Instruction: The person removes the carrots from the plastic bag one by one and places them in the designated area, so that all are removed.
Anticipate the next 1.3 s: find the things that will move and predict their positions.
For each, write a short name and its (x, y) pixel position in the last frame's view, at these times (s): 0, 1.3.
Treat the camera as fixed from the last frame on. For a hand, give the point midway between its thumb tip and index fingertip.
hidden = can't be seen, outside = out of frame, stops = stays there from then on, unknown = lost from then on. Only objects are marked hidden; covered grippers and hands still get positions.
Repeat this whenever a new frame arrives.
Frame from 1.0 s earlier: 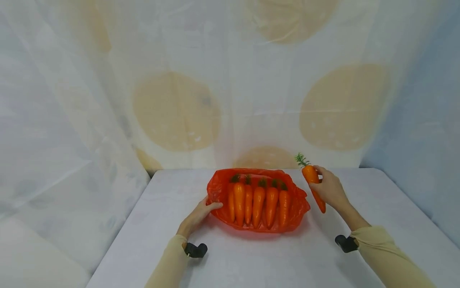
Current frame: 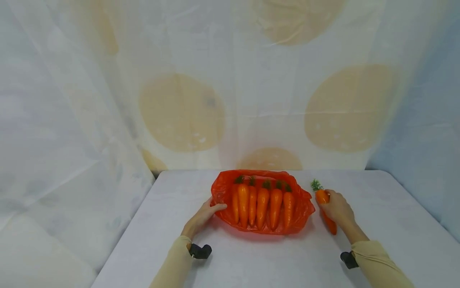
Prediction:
right hand: (325, 198) (304, 173)

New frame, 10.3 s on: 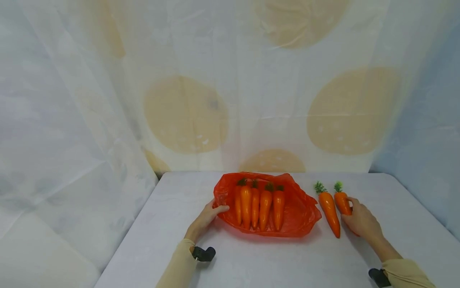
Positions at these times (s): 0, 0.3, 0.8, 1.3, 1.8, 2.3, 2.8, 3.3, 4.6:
right hand: (348, 209) (348, 210) (353, 203) (344, 193) (314, 187) (292, 196) (280, 203) (279, 208) (283, 208)

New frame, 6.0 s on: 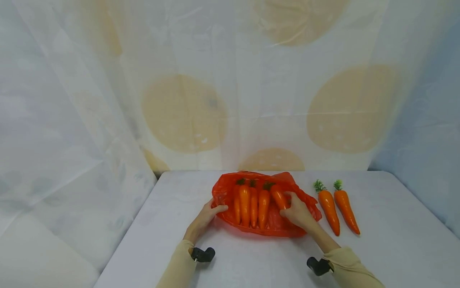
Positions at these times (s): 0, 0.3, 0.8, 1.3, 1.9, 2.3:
orange carrot: (282, 202) (282, 203) (280, 202) (273, 203) (268, 201) (268, 197)
right hand: (284, 203) (285, 204) (283, 204) (277, 206) (273, 205) (273, 202)

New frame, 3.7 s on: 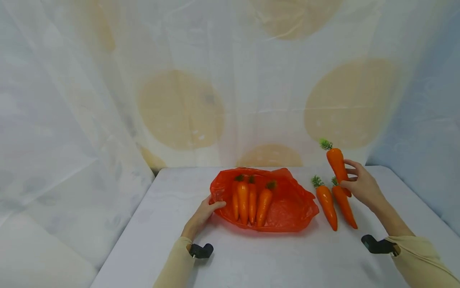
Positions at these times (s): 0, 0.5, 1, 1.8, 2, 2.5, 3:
orange carrot: (339, 169) (352, 186) (357, 198) (357, 201) (357, 201) (359, 202) (361, 201)
right hand: (342, 172) (356, 189) (361, 201) (360, 204) (360, 204) (357, 193) (330, 186)

